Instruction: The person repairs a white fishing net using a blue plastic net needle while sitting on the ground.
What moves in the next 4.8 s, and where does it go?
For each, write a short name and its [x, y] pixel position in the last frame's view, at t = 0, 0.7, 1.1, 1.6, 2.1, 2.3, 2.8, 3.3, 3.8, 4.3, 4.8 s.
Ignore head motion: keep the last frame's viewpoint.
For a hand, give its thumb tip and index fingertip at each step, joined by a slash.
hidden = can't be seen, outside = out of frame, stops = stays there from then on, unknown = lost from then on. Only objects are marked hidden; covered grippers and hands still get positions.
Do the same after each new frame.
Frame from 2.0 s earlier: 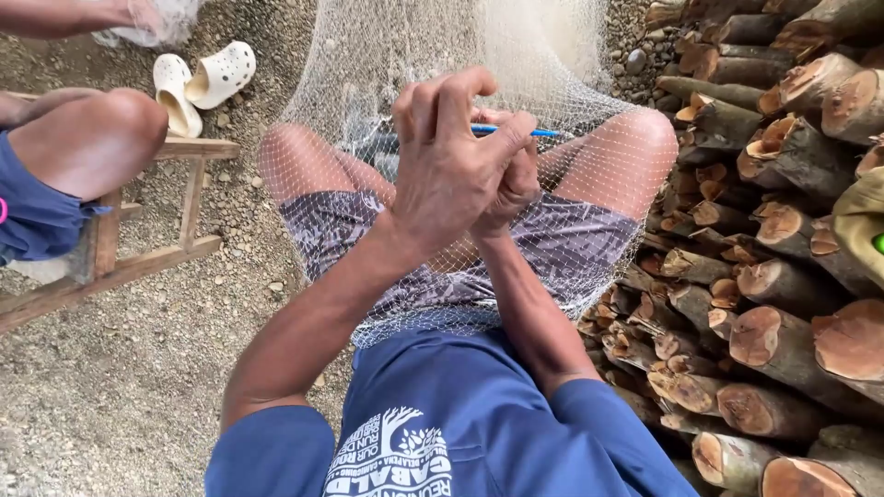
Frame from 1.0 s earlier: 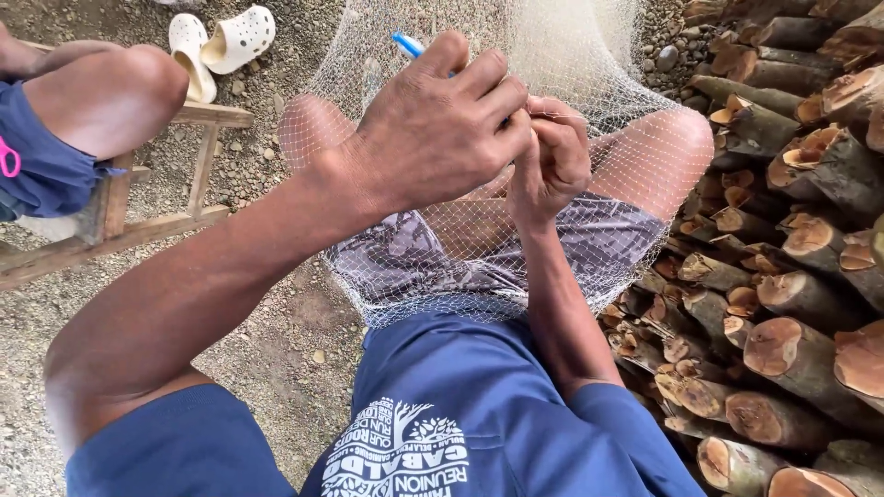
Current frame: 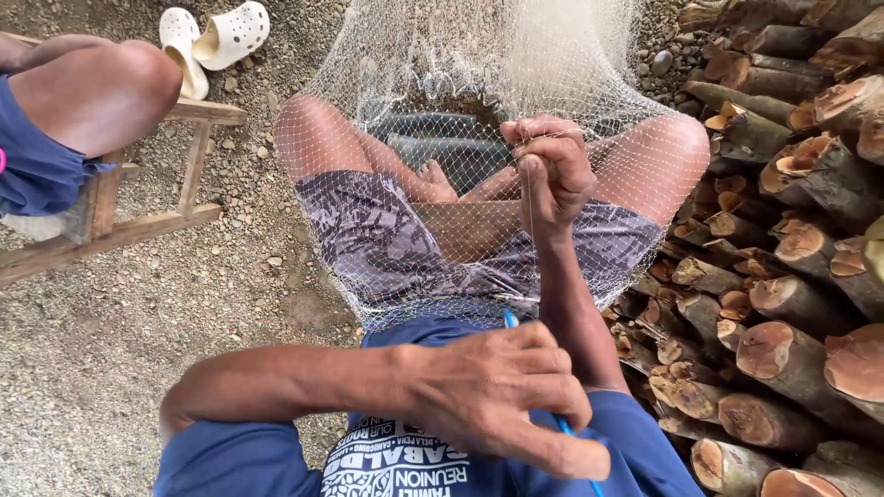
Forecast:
blue plastic net needle: [552, 403] [525, 366] [543, 370] [534, 379] [506, 358] [506, 358] [479, 172] [539, 134] [524, 132] [523, 135] [569, 151]
white fishing net: [486, 155] [482, 157] [489, 157] [498, 155] [508, 155] [504, 155] [493, 162] [492, 162] [494, 160] [495, 159] [507, 157]
left hand: [570, 439]/[606, 458] [547, 375]/[569, 377] [572, 380]/[593, 382] [547, 392]/[576, 392] [521, 365]/[550, 364] [520, 364]/[552, 364] [483, 176]/[512, 154] [544, 144]/[552, 128] [533, 141]/[540, 127] [537, 146]/[543, 127] [577, 188]/[587, 171]
right hand: [530, 155]/[522, 154] [524, 174]/[523, 171] [522, 171]/[514, 170] [509, 155]/[501, 152] [511, 133]/[512, 119] [581, 127]/[549, 72] [592, 125]/[589, 115] [596, 151]/[601, 139] [585, 155]/[590, 142] [572, 152]/[575, 132] [582, 149]/[587, 137]

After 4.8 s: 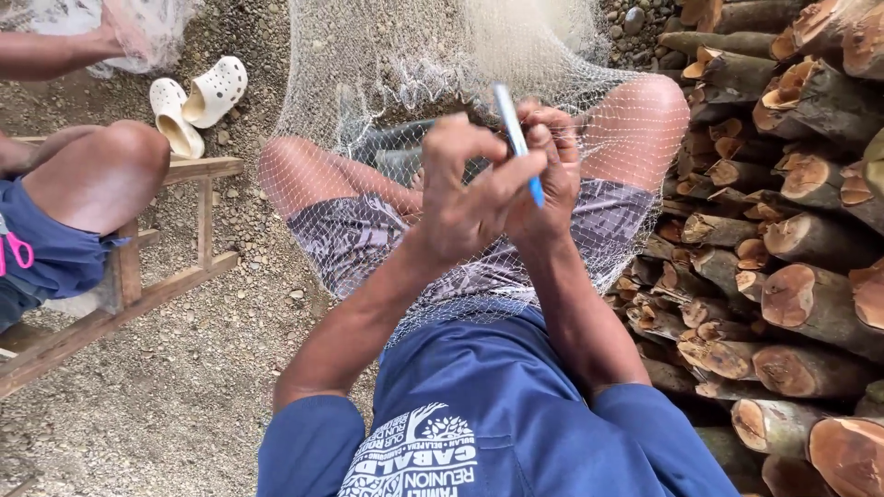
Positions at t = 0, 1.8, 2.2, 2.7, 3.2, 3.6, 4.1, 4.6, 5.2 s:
blue plastic net needle: [517, 141] [465, 132] [451, 112] [461, 131] [480, 140] [473, 140] [474, 141] [452, 155] [377, 219]
white fishing net: [464, 157] [459, 176] [451, 171] stops
left hand: [534, 175]/[538, 156] [484, 135]/[494, 122] [438, 106]/[457, 99] [464, 136]/[476, 113] [506, 151]/[497, 123] [497, 158]/[513, 123] [487, 156]/[528, 125] [485, 159]/[499, 141] [397, 218]/[414, 198]
right hand: [536, 134]/[537, 121] [536, 129]/[548, 123] [530, 135]/[530, 132] [517, 137]/[518, 131] [506, 144]/[516, 131] [502, 146]/[505, 128] [497, 138]/[495, 145] [502, 136]/[514, 132] [504, 138]/[518, 135]

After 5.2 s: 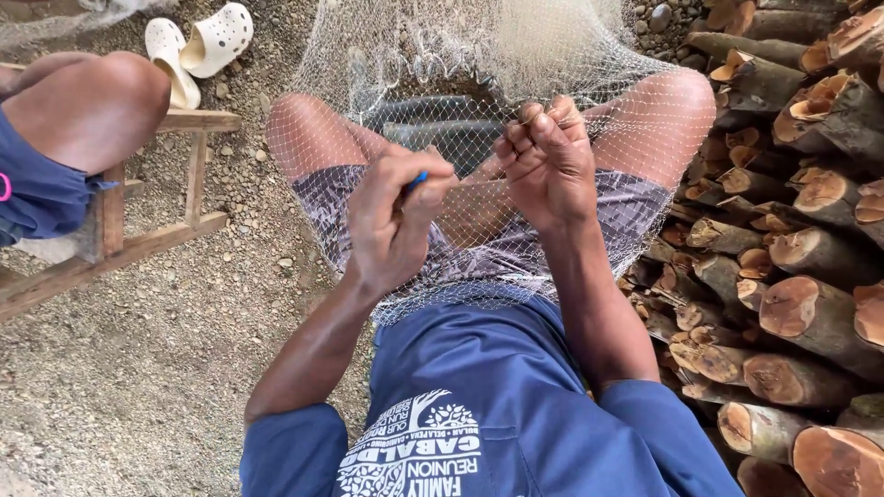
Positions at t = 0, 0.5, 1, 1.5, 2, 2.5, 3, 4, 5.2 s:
blue plastic net needle: [406, 188] [448, 206] [452, 224] [458, 248] [470, 251] [472, 254] [476, 252] [475, 262] [511, 286]
left hand: [429, 189]/[446, 170] [486, 188]/[498, 166] [492, 213]/[503, 190] [497, 231]/[507, 212] [505, 231]/[518, 224] [508, 233]/[521, 225] [508, 232]/[518, 218] [512, 241]/[523, 224] [538, 287]/[570, 243]
right hand: [539, 118]/[553, 116] [541, 129]/[556, 127] [546, 132]/[565, 127] [533, 143]/[552, 135] [537, 147]/[554, 142] [544, 148]/[561, 142] [534, 149]/[556, 139] [561, 134]/[528, 119] [580, 137]/[582, 129]

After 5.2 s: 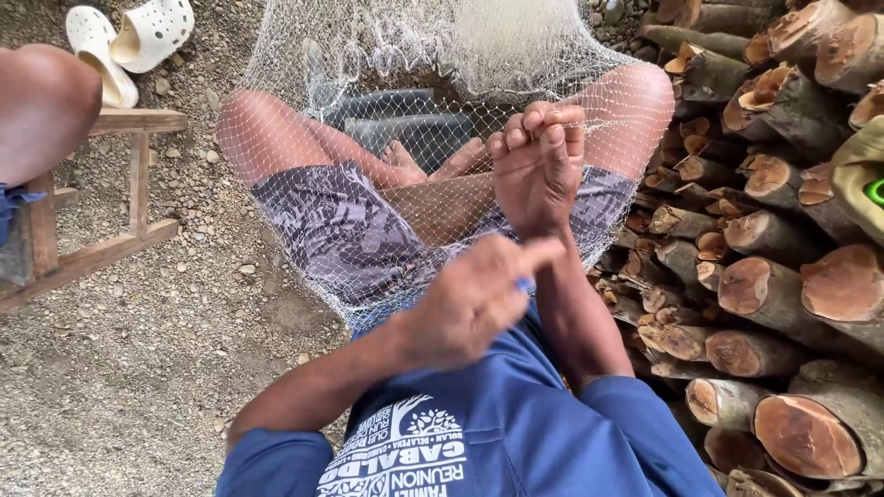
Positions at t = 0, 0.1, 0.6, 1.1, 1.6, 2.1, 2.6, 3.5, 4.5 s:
blue plastic net needle: [495, 287] [473, 216] [470, 116] [477, 109] [481, 105] [476, 109] [481, 91] [474, 87] [360, 185]
left hand: [522, 287]/[551, 241] [500, 225]/[517, 189] [488, 117]/[504, 101] [499, 119]/[517, 103] [513, 126]/[512, 112] [520, 127]/[503, 112] [514, 129]/[488, 139] [513, 138]/[517, 120] [390, 169]/[397, 148]
right hand: [553, 132]/[554, 124] [556, 127]/[553, 119] [545, 133]/[537, 130] [541, 133]/[532, 129] [529, 134]/[522, 126] [516, 129]/[509, 126] [509, 124]/[501, 122] [509, 139]/[497, 110] [515, 141]/[515, 134]

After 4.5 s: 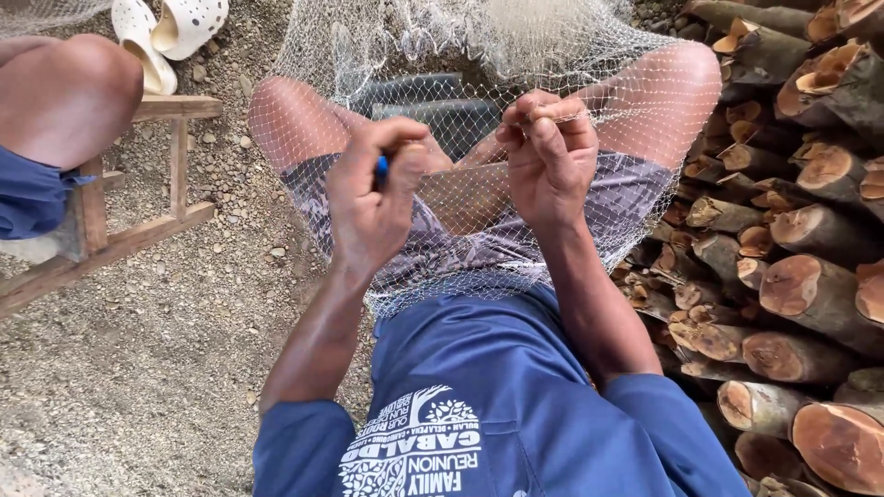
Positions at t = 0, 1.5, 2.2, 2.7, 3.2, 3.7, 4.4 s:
blue plastic net needle: [380, 171] [461, 257] [451, 255] [451, 227] [460, 174] [506, 108] [567, 80]
white fishing net: [472, 135] [469, 129] [465, 125] stops
left hand: [410, 154]/[417, 133] [504, 234]/[518, 221] [493, 230]/[505, 215] [496, 203]/[508, 190] [500, 155]/[512, 137] [530, 116]/[541, 82] [614, 106]/[620, 60]
right hand: [541, 125]/[541, 118] [546, 132]/[523, 116] [568, 89]/[535, 66] [625, 48]/[598, 36] [677, 80]/[668, 63] [664, 85]/[667, 54] [618, 92]/[613, 55]

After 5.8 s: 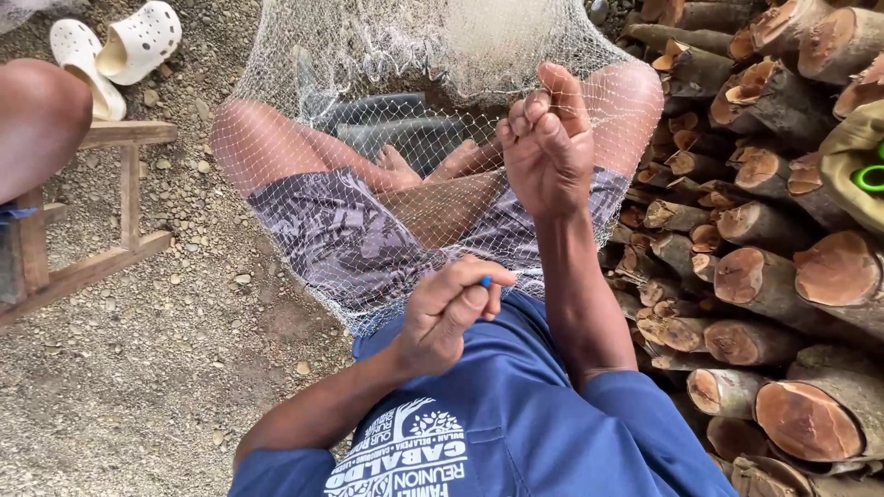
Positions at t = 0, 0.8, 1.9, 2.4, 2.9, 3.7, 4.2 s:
blue plastic net needle: [467, 287] [486, 197] [485, 135] [440, 205] [418, 196] [423, 199] [448, 105]
left hand: [480, 290]/[511, 277] [514, 207]/[530, 185] [526, 158]/[537, 140] [434, 235]/[447, 228] [428, 198]/[441, 182] [457, 186]/[463, 161] [502, 103]/[502, 86]
right hand: [544, 122]/[548, 71] [588, 110]/[578, 88] [542, 109]/[531, 99] [530, 121]/[523, 101] [521, 116]/[516, 96] [517, 113]/[507, 100] [519, 104]/[521, 90]

